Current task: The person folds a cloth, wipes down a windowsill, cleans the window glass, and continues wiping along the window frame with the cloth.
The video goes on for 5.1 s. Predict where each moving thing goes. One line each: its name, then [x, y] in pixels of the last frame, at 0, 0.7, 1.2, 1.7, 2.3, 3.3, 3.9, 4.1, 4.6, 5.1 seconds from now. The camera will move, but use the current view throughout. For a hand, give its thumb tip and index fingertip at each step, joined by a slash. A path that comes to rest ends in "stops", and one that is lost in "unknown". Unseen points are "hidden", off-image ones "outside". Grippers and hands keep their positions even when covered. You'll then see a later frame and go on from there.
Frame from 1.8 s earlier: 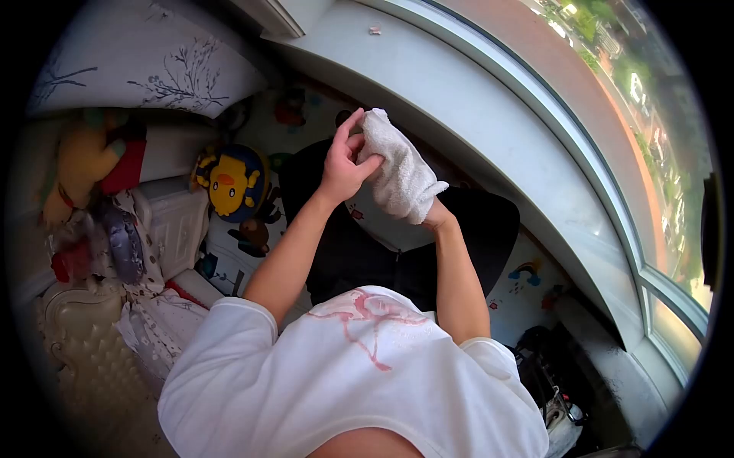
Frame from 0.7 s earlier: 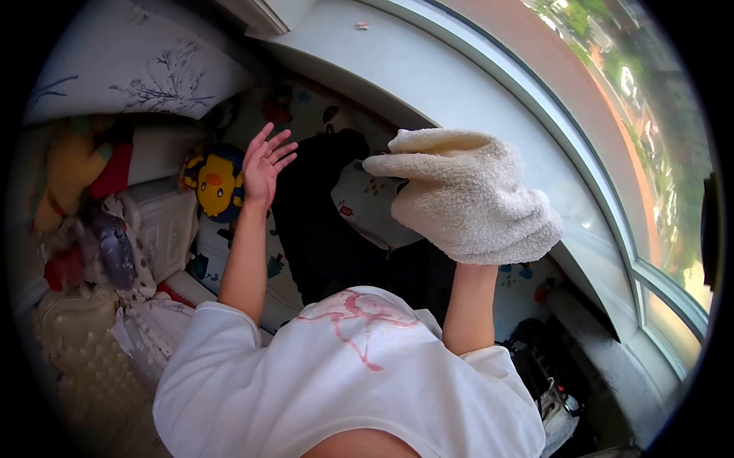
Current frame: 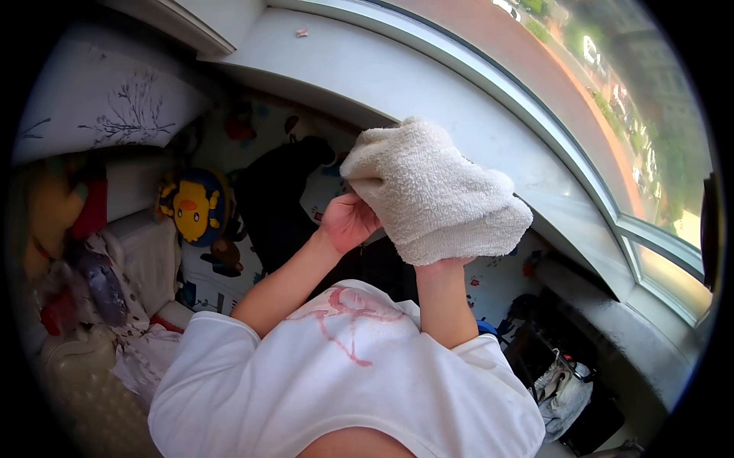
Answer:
off-white terry cloth: [434, 192] [369, 157] [405, 97] [402, 90] [396, 91] [397, 78] [389, 80] [391, 79] [413, 90] [392, 101]
left hand: [362, 183]/[382, 172] [273, 134]/[293, 114] [333, 87]/[346, 54] [363, 98]/[371, 73] [363, 100]/[364, 66] [367, 83]/[361, 45] [313, 92]/[321, 71] [311, 84]/[318, 74] [368, 58]/[367, 54] [298, 86]/[290, 79]
right hand: [492, 204]/[458, 161] [481, 181]/[439, 142] [496, 135]/[484, 116] [410, 131]/[459, 101] [422, 140]/[450, 120] [407, 110]/[452, 88] [427, 136]/[431, 121] [430, 133]/[433, 122] [449, 117]/[451, 112] [489, 132]/[495, 124]

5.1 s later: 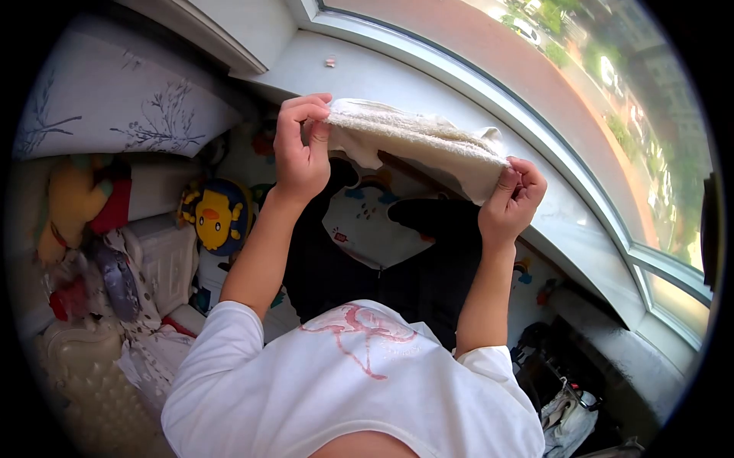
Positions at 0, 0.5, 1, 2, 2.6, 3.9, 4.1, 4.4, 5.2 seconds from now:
off-white terry cloth: [419, 137] [372, 156] [357, 175] [491, 123] [458, 144] [509, 175] [509, 171] [522, 188] [576, 226]
left hand: [331, 117]/[324, 110] [268, 135]/[265, 131] [300, 141]/[307, 133] [388, 102]/[403, 74] [386, 92]/[406, 77] [366, 163]/[372, 149] [286, 127]/[286, 117] [338, 74]/[339, 68] [355, 62]/[346, 65]
right hand: [507, 168]/[513, 160] [394, 212]/[414, 160] [419, 187]/[429, 176] [543, 189]/[556, 173] [520, 171]/[529, 150] [484, 172]/[529, 155] [437, 137]/[479, 118] [476, 187]/[497, 164] [573, 208]/[605, 231]

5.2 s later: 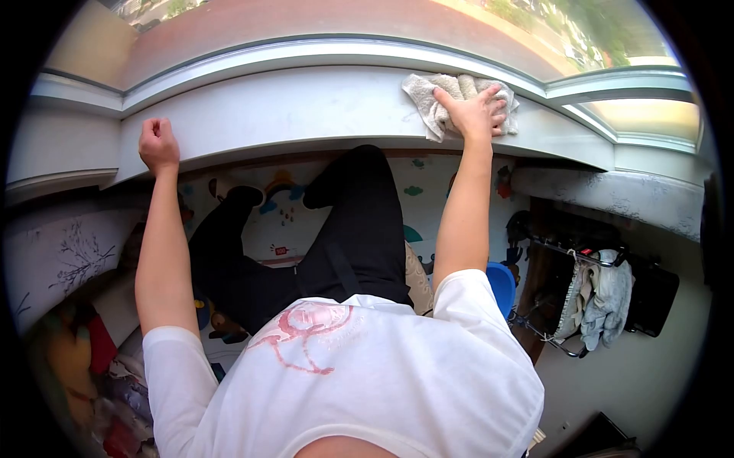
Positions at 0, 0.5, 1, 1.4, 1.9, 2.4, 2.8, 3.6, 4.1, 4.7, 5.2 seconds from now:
off-white terry cloth: [456, 104] [402, 86] [450, 91] [412, 80] [432, 82] [364, 73] [453, 84] [448, 83] [445, 81] [436, 79] [359, 71]
right hand: [435, 89]/[496, 90] [378, 80]/[420, 69] [441, 89]/[469, 81] [395, 76]/[436, 71] [429, 81]/[458, 76] [358, 74]/[388, 62] [448, 78]/[472, 79] [447, 76]/[475, 85] [445, 75]/[472, 83] [437, 74]/[466, 76] [353, 72]/[388, 64]

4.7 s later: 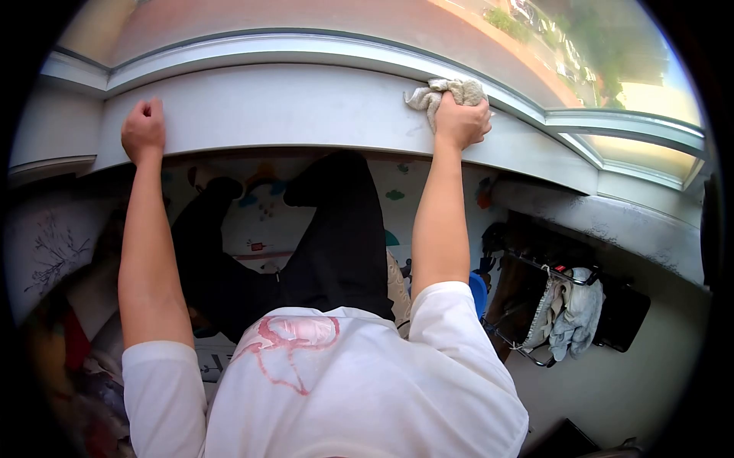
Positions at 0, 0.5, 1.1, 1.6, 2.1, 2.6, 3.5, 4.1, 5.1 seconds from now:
off-white terry cloth: [445, 96] [371, 78] [464, 108] [192, 91] [379, 114] [256, 102] [99, 139] [145, 116] [114, 170]
small white plastic clip: hidden hidden hidden hidden [128, 120] [87, 142] [175, 254] stops
left hand: [155, 98]/[151, 112] [158, 94]/[153, 111] [154, 98]/[153, 117] [133, 108]/[146, 116] [114, 136]/[104, 129] [86, 142]/[90, 145] [172, 253]/[173, 255] stops
right hand: [447, 91]/[475, 97] [364, 77]/[403, 75] [460, 104]/[484, 114] [191, 100]/[205, 81] [373, 116]/[398, 103] [252, 117]/[260, 81] [102, 165]/[95, 132] [134, 126]/[144, 89] [133, 177]/[115, 175]

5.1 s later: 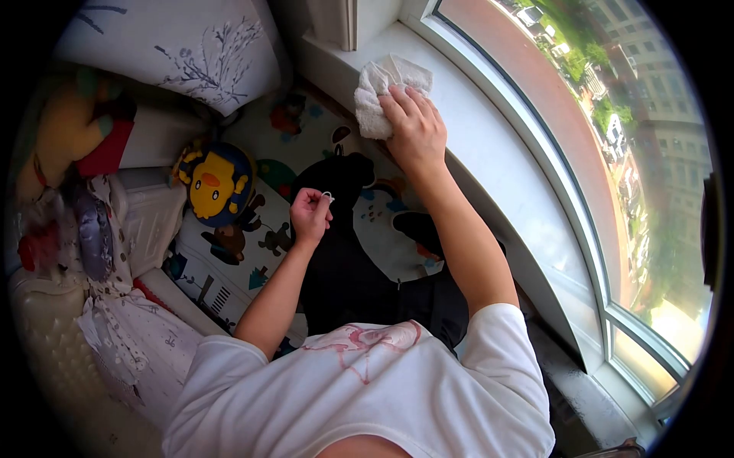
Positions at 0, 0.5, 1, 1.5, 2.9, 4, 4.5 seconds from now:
off-white terry cloth: [388, 92] [373, 68] [428, 111] [382, 62] [473, 122] [398, 49] [431, 91]
right hand: [397, 118]/[385, 97] [366, 93]/[374, 59] [429, 136]/[428, 108] [375, 86]/[377, 58] [474, 117]/[498, 108] [372, 70]/[376, 42] [400, 111]/[407, 86]

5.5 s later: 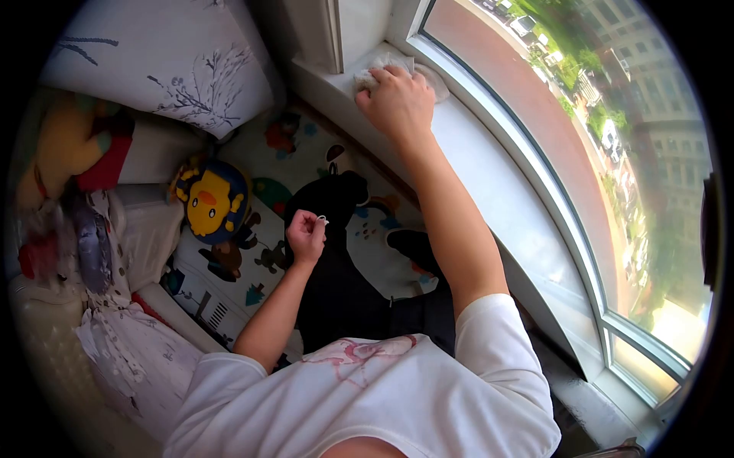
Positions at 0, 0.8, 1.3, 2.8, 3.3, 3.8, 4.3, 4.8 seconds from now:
off-white terry cloth: [396, 74] [401, 72] [454, 130] [404, 76] [424, 106] [442, 134] [498, 185] [468, 126]
small white plastic clip: [322, 220] [324, 220] [324, 220] [326, 216] [319, 214] [320, 212] [386, 67] [391, 67]
left hand: [319, 217]/[316, 220] [320, 218]/[316, 220] [321, 216]/[318, 220] [323, 213]/[320, 217] [317, 213]/[314, 215] [319, 211]/[315, 214] [392, 76]/[381, 71] [385, 102]/[368, 81]
right hand: [366, 94]/[375, 77] [370, 83]/[382, 73] [434, 139]/[446, 122] [372, 88]/[395, 71] [391, 104]/[412, 92] [421, 145]/[437, 123] [476, 183]/[496, 171] [428, 129]/[447, 118]

